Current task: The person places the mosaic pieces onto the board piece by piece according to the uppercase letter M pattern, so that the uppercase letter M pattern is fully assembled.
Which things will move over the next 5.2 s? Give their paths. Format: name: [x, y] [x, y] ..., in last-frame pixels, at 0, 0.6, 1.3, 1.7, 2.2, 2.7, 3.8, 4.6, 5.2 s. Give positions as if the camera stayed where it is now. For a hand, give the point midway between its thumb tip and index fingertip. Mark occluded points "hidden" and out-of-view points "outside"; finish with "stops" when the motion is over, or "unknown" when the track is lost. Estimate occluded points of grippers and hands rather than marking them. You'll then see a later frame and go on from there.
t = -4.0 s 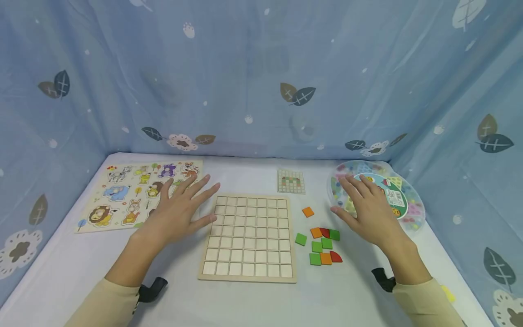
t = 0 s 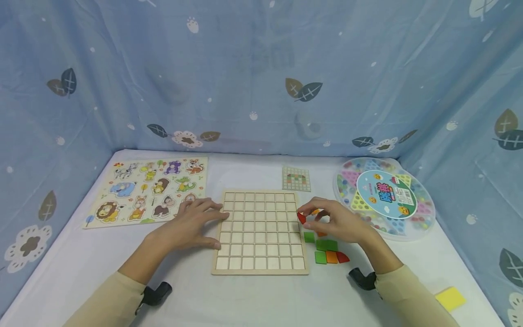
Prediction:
red quarter-circle tile: [302, 217] [279, 211] [258, 210] [247, 210] [242, 210] [240, 210] [238, 215] stops
right hand: [303, 222] [281, 215] [258, 213] [247, 214] [241, 215] [237, 215] [239, 216] [274, 216] [309, 214]

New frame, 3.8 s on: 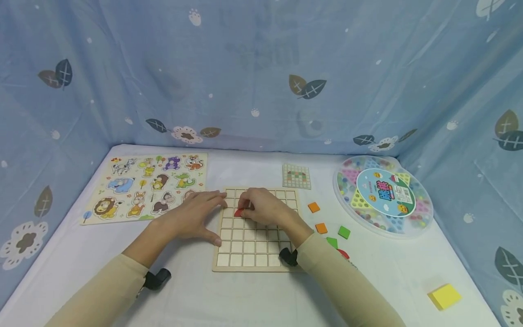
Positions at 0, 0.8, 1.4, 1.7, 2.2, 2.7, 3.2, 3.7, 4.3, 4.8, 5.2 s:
green square tile: [344, 233] [344, 233] [344, 233] [344, 233] [344, 233] [344, 233] [345, 233] [340, 228] [334, 215] [321, 209] [310, 204]
right hand: [240, 214] [276, 214] [311, 212] [318, 215] [329, 220] [342, 227] [345, 232] [343, 231] [336, 217] [322, 211] [311, 207]

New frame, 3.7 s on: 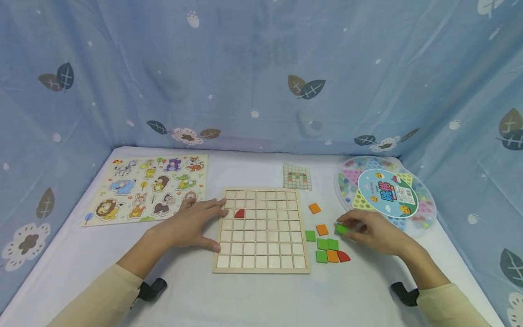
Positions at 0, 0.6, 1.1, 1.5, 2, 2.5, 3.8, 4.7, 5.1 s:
green square tile: [341, 229] [334, 216] [321, 210] [310, 205] [297, 205] [280, 204] [251, 209] [251, 213] [251, 213]
right hand: [343, 232] [337, 218] [323, 212] [311, 208] [298, 207] [281, 208] [252, 208] stops

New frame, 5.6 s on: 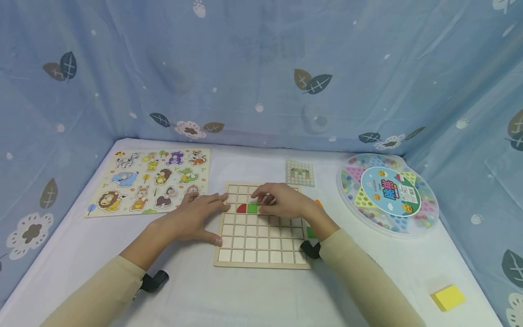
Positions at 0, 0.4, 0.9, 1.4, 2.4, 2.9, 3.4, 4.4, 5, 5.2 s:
orange square tile: [318, 203] [318, 203] [318, 203] [318, 203] [318, 203] [318, 205] [324, 202] [316, 194] [294, 191] [286, 193]
right hand: [257, 205] [271, 202] [293, 201] [312, 199] [319, 206] [320, 206] [326, 201] [317, 197] [294, 194] [287, 194]

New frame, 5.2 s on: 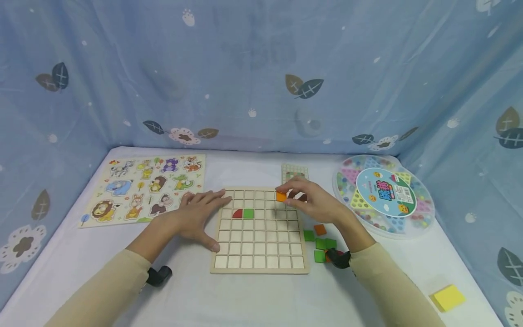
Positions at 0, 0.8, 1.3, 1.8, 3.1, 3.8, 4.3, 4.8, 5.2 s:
orange square tile: [281, 197] [263, 205] [262, 210] stops
right hand: [283, 198] [264, 206] [261, 213] [259, 215] [268, 214] [293, 222] [311, 230] [324, 237] [329, 242]

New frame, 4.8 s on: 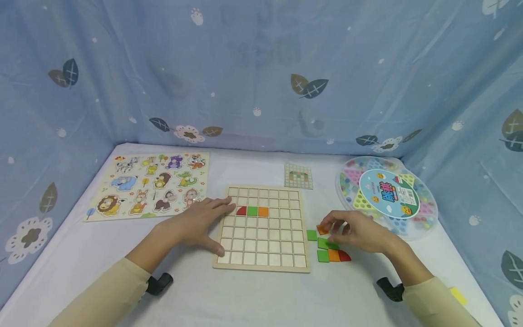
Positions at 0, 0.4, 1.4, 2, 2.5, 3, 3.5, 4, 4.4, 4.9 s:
green square tile: [333, 244] [333, 244] [337, 234] [334, 226] [331, 220] [318, 214] [306, 210] [294, 210] [286, 208] [278, 207]
right hand: [327, 236] [331, 241] [337, 236] [336, 228] [333, 223] [321, 216] [307, 214] [295, 214] [286, 213] [279, 210]

